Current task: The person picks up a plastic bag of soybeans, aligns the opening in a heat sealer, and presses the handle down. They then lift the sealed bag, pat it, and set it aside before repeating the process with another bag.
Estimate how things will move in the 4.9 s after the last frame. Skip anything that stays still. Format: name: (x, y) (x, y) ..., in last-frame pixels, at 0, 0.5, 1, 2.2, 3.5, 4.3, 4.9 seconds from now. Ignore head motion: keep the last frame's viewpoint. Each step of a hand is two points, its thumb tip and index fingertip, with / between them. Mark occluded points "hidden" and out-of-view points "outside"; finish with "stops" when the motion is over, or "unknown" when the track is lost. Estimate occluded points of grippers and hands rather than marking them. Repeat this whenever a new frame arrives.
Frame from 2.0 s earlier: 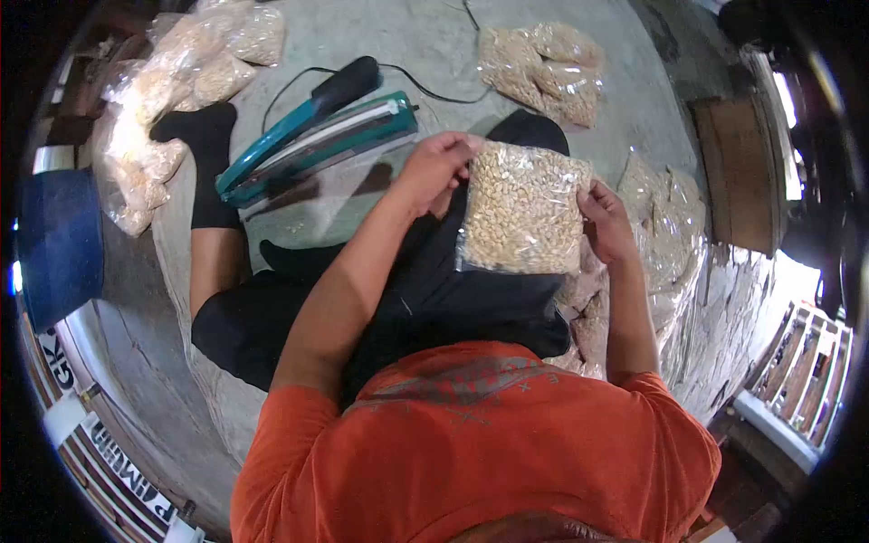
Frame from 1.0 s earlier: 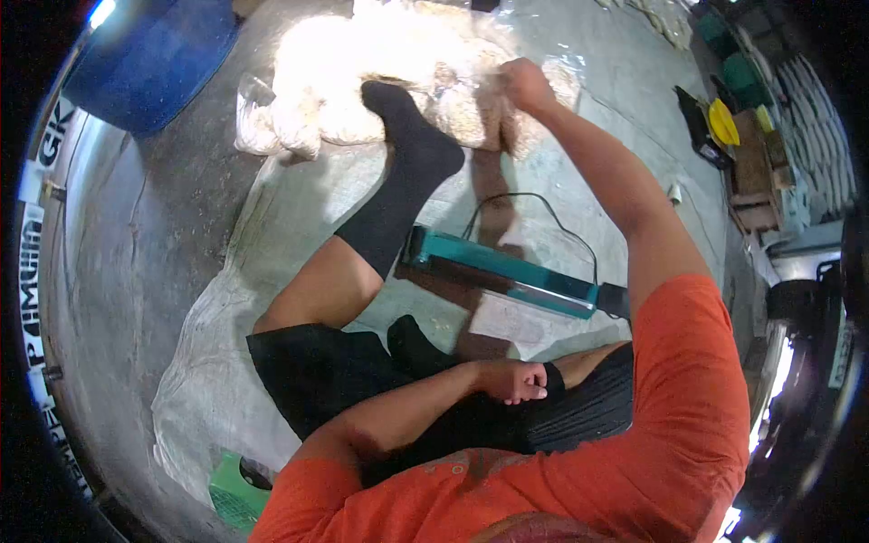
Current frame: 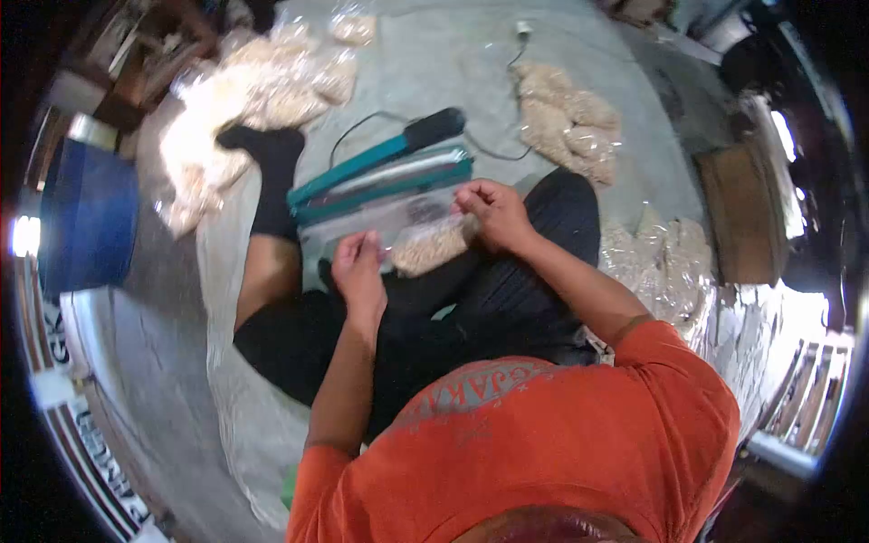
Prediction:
clear bag of soybeans: (428, 242) (414, 229) (406, 225) (407, 217) (405, 210) stops
left hand: (371, 232)/(369, 230) (369, 216)/(371, 215) (354, 212)/(360, 214) (353, 194)/(357, 199) (355, 191)/(362, 194) stops
right hand: (457, 194)/(454, 195) (457, 183)/(451, 187) (447, 173)/(443, 180) (441, 161)/(438, 167) (449, 165)/(453, 169) (444, 168)/(444, 180) (444, 166)/(444, 180)

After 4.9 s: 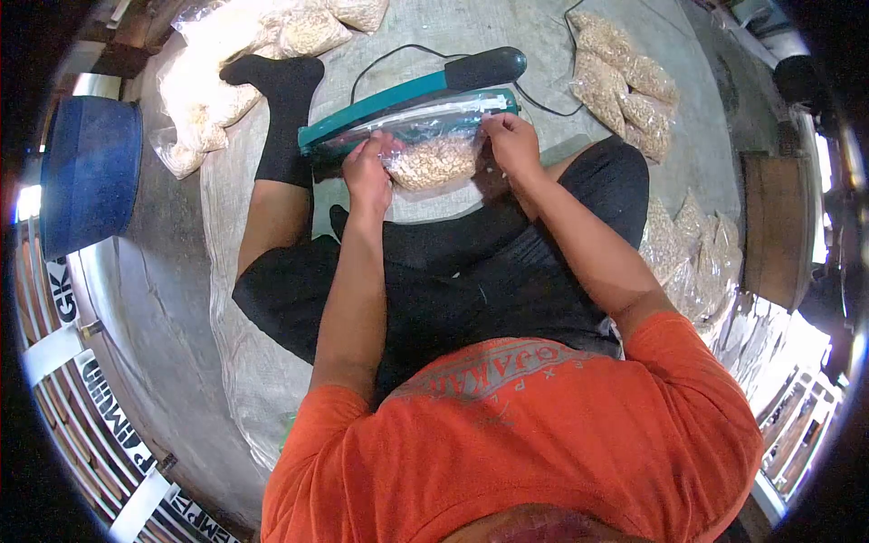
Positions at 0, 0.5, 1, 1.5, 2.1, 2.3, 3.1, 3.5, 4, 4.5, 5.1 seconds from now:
teal heat sealer with black handle: (410, 113) (410, 113) (407, 117) (407, 121) (404, 119) (403, 119) (403, 118) (392, 116) (408, 114) stops
left hand: (378, 129)/(386, 132) (377, 128)/(387, 130) (377, 128)/(385, 132) (376, 131)/(386, 132) (335, 156)/(347, 156) (336, 159)/(350, 158) (326, 172)/(344, 170) (324, 174)/(343, 173) (336, 171)/(355, 175) (343, 174)/(358, 173) (370, 145)/(378, 147)
right hand: (486, 112)/(484, 128) (514, 64)/(536, 35) (505, 86)/(507, 73) (503, 93)/(505, 80) (511, 99)/(512, 86) (511, 102)/(512, 89) (510, 100)/(512, 87) (501, 80)/(503, 60) (488, 174)/(508, 141) (482, 179)/(489, 165) (491, 117)/(492, 128)

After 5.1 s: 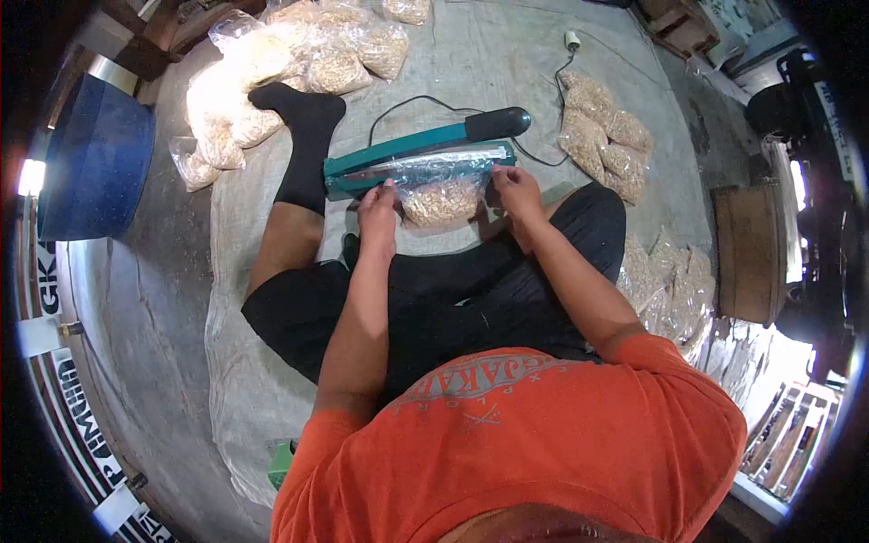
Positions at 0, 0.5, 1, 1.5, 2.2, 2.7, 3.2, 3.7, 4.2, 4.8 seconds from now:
clear bag of soybeans: (441, 197) (439, 199) (485, 200) (546, 246) (591, 252) (580, 259) (643, 119) (602, 71) stops
clear bag of soybeans: (383, 52) (383, 52) (383, 52) (383, 52) (383, 52) (383, 52) (383, 52) (362, 50) (458, 17) (520, 228)
left hand: (390, 181)/(395, 184) (399, 181)/(406, 180) (501, 198)/(498, 190) (480, 211)/(534, 213) (628, 305)/(637, 256) (579, 219)/(575, 225) (495, 242)/(496, 248) (489, 226)/(494, 230) (491, 228)/(491, 237) (486, 207)/(481, 189)
right hand: (495, 164)/(494, 174) (495, 169)/(494, 172) (487, 240)/(473, 233) (625, 253)/(592, 226) (633, 275)/(631, 282) (631, 264)/(626, 266) (639, 82)/(651, 75) (349, 50)/(376, 41) outside (578, 175)/(576, 178)

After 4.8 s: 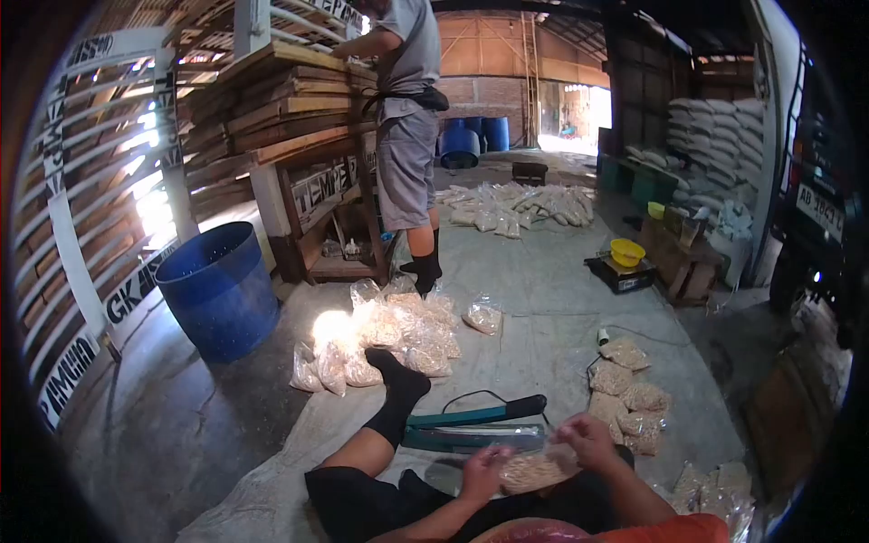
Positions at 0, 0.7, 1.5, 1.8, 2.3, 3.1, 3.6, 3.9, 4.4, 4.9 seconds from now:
clear bag of soybeans: (532, 467) (487, 468) (481, 463) (481, 463) (484, 458) stops
left hand: (508, 449)/(508, 442) (455, 443)/(456, 446) (451, 438)/(453, 441) (452, 438)/(453, 441) (453, 432)/(456, 436) stops
right hand: (566, 424)/(566, 426) (528, 437)/(522, 442) (524, 435)/(520, 438) (525, 437)/(521, 440) (525, 427)/(521, 433) (525, 431)/(522, 440) stops

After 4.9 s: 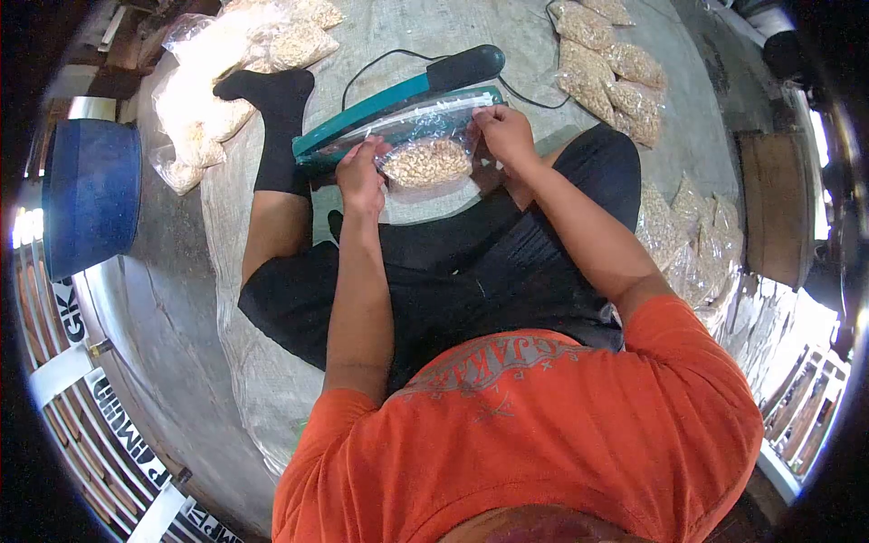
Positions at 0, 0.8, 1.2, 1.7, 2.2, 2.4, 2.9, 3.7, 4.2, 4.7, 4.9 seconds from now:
left hand: (371, 133)/(380, 134) (369, 134)/(379, 134) (369, 134)/(377, 134) (373, 136)/(379, 136) (347, 169)/(351, 169) (342, 177)/(366, 154) (300, 519)/(343, 501) (447, 230)/(441, 224) (450, 225)/(444, 219) (450, 220)/(444, 217) (449, 217)/(444, 217)
right hand: (475, 107)/(475, 121) (494, 91)/(506, 87) (475, 80)/(480, 56) (483, 95)/(490, 80) (485, 98)/(491, 80) (483, 99)/(489, 80) (484, 96)/(490, 79) (485, 95)/(488, 78) (491, 91)/(515, 55) (478, 211)/(491, 193) (480, 210)/(491, 191)

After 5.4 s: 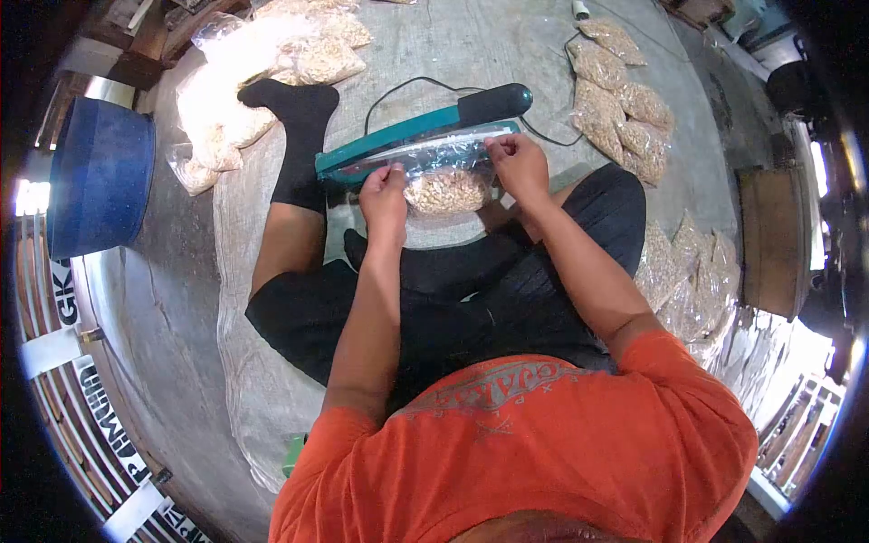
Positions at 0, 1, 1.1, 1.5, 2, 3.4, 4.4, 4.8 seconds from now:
clear bag of soybeans: (447, 185) (628, 271) (602, 270) (622, 255) (613, 249) (605, 69) (573, 60) (542, 54)
clear bag of soybeans: (345, 31) (345, 31) (345, 31) (345, 31) (345, 31) (345, 31) (322, 2) (532, 205)
left hand: (397, 162)/(401, 165) (561, 309)/(580, 278) (477, 211)/(550, 210) (597, 229)/(602, 212) (671, 323)/(679, 259) unknown
right hand: (489, 140)/(500, 142) (682, 271)/(615, 222) (682, 296)/(628, 246) (655, 268)/(660, 240) (657, 274)/(651, 279) (601, 85)/(611, 70) outside (517, 132)/(528, 122)

